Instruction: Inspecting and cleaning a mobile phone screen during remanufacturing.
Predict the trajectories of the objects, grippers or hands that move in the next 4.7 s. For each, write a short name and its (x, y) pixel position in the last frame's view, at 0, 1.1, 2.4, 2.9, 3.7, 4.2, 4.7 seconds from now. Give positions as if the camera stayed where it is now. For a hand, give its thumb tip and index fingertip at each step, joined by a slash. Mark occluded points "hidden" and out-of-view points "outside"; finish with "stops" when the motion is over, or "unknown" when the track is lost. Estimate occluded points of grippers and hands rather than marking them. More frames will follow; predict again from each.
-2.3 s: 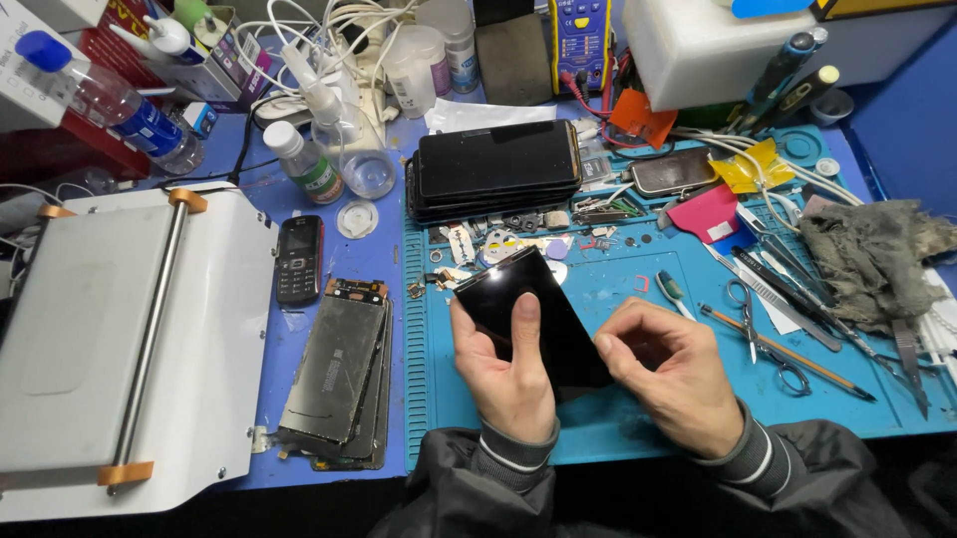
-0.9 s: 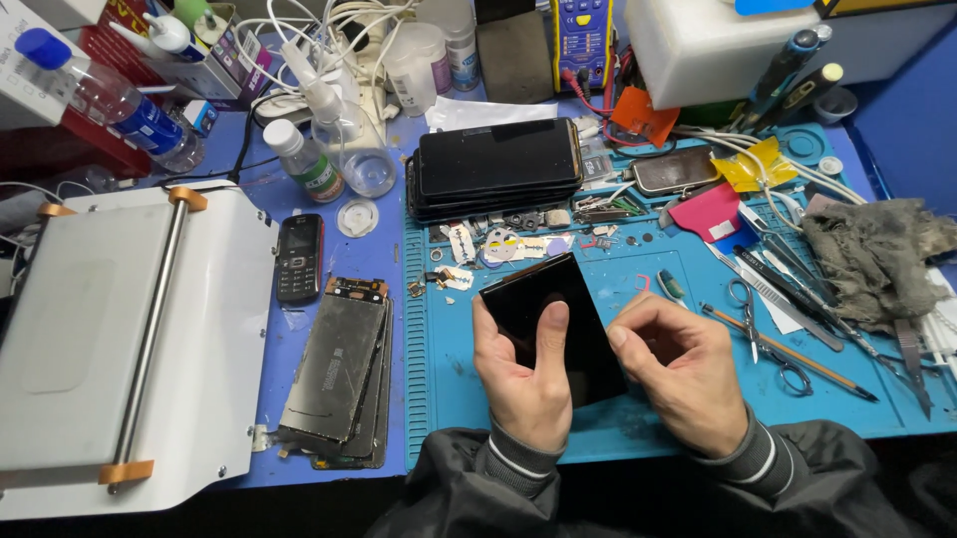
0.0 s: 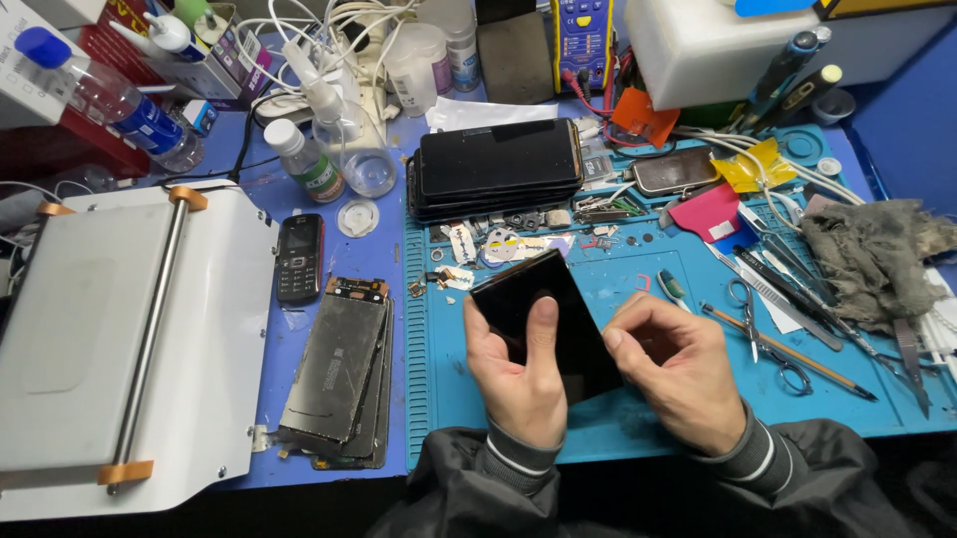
black phone screen panel: (549, 329) (541, 325) (539, 325) (543, 330) (577, 326) (604, 350) (446, 351)
left hand: (546, 299)/(506, 264) (536, 295)/(502, 261) (523, 291)/(501, 263) (529, 292)/(511, 261) (533, 307)/(490, 291) (542, 342)/(516, 315) (392, 373)/(374, 348)
right hand: (607, 333)/(613, 349) (607, 339)/(614, 357) (634, 315)/(671, 317) (671, 327)/(680, 364) (639, 318)/(651, 314) (764, 302)/(705, 294) (755, 327)/(740, 320)

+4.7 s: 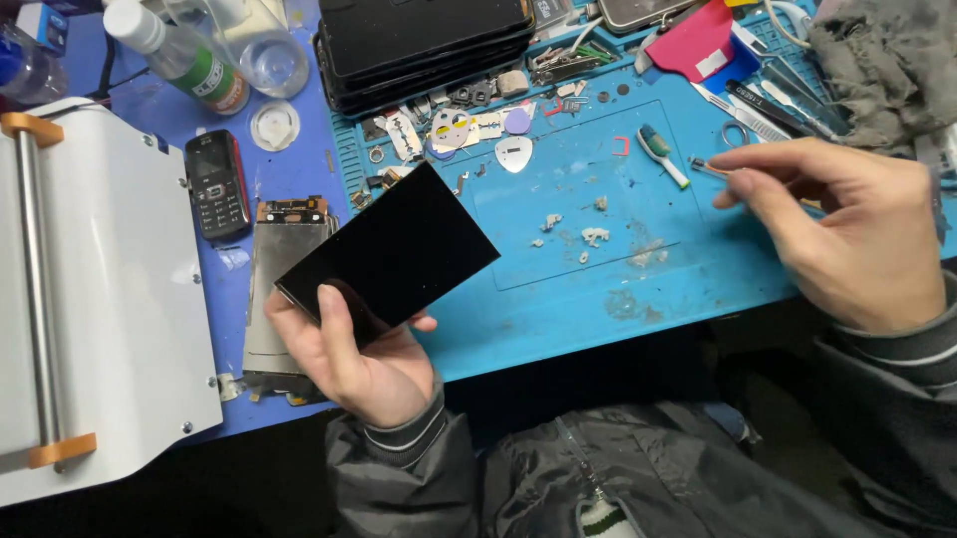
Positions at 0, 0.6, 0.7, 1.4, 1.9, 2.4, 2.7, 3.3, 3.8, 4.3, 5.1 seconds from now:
clump of whitish adhesive scraps: (592, 235) (592, 235) (592, 235) (551, 233) (548, 230) (608, 184) (560, 198) hidden hidden (710, 167) (688, 237)
right hand: (735, 165)/(717, 160) (574, 236)/(575, 225) (581, 236)/(577, 200) (526, 217)/(532, 223) (521, 238)/(530, 230) (589, 185)/(611, 173) (556, 192)/(563, 189) (528, 175)/(540, 180) (533, 153)/(545, 146) (708, 161)/(720, 156) (693, 237)/(706, 233)

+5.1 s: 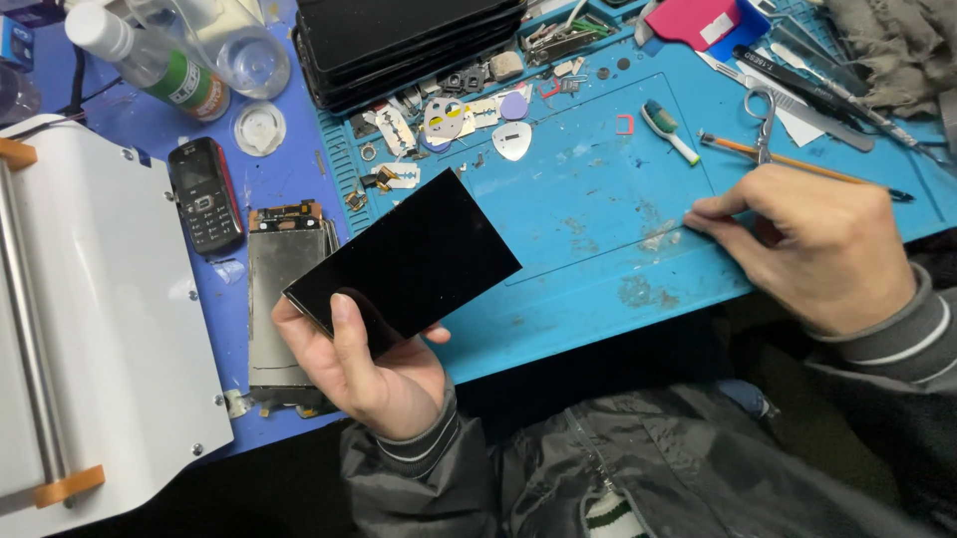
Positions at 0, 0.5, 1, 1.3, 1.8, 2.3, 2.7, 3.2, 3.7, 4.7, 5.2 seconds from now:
black phone screen panel: (404, 263) (403, 266) (402, 265) (398, 266) (401, 267) (401, 266) (400, 264) (401, 265) (407, 264) (358, 260) (362, 254)
clump of whitish adhesive scraps: (688, 220) (672, 264) (697, 181) (671, 172) (629, 158) (614, 160) (641, 199) (668, 194) (631, 227) (505, 284) (471, 245)
left hand: (342, 301)/(318, 278) (344, 302)/(316, 276) (342, 301)/(319, 278) (340, 304)/(307, 275) (342, 303)/(312, 275) (340, 303)/(310, 275) (339, 301)/(309, 273) (341, 304)/(314, 279) (348, 299)/(323, 276) (305, 320)/(267, 291) (313, 309)/(278, 285)
right hand: (696, 222)/(709, 218) (675, 282)/(683, 264) (697, 176)/(715, 172) (688, 164)/(700, 172) (634, 153)/(647, 159) (622, 153)/(634, 153) (646, 203)/(661, 192) (668, 195)/(688, 189) (635, 237)/(653, 236) (516, 274)/(529, 286) (483, 235)/(479, 244)

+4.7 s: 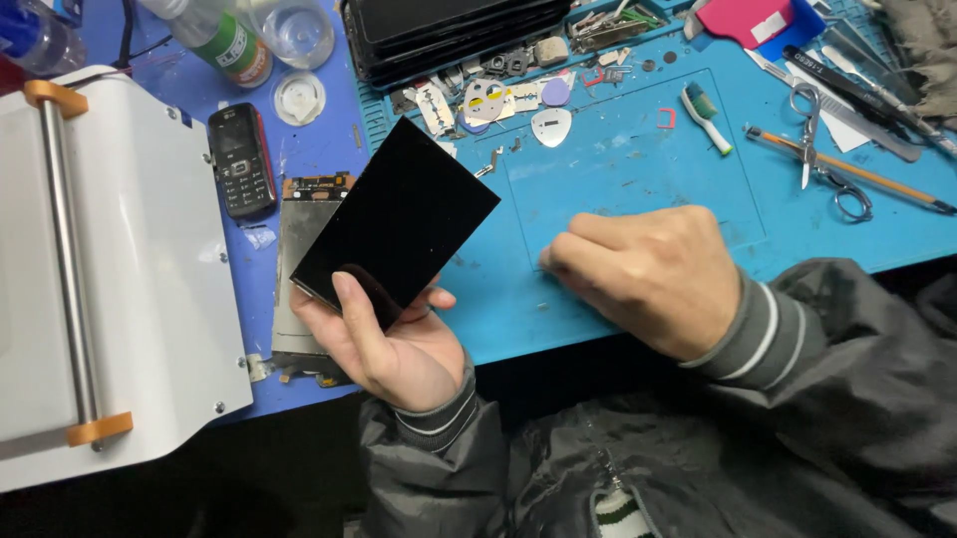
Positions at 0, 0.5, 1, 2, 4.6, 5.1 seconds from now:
black phone screen panel: (396, 227) (398, 222) (395, 244) (407, 237) hidden (522, 224)
clump of whitish adhesive scraps: (543, 263) (510, 221) (480, 183) hidden hidden hidden
left hand: (341, 282)/(304, 252) (349, 272)/(314, 247) (344, 289)/(323, 266) (353, 278)/(320, 249) unknown
right hand: (556, 254)/(567, 267) (521, 213)/(517, 222) (483, 183)/(506, 192) (650, 191)/(700, 208) outside (886, 392)/(867, 388)

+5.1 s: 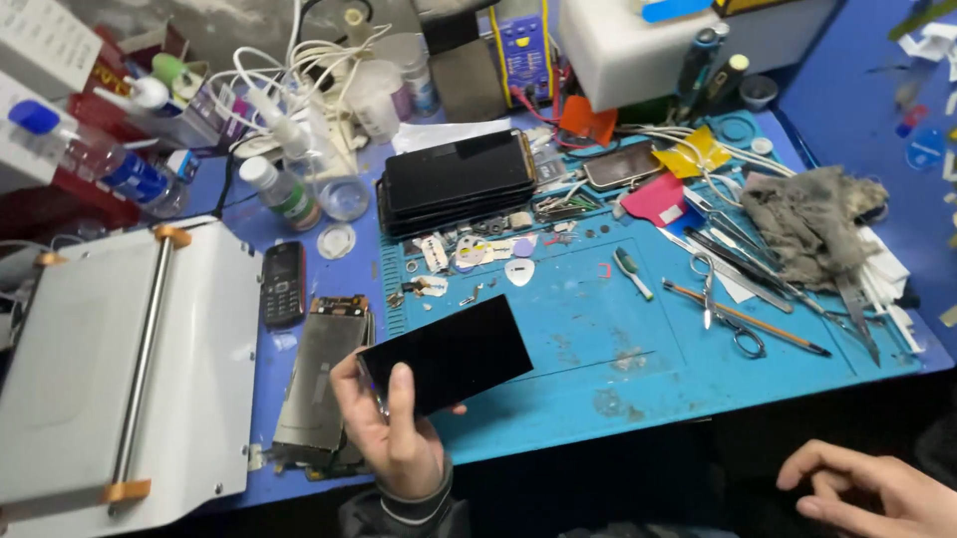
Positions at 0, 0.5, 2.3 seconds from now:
black phone screen panel: (446, 357) (438, 378) (423, 376)
dirty grey rag: (808, 227) (808, 227) (687, 300)
left hand: (397, 366)/(376, 349) (407, 385)/(388, 355) (425, 395)/(394, 341)
right hand: (799, 494)/(785, 491) (509, 362)/(495, 329) (626, 306)/(611, 284)

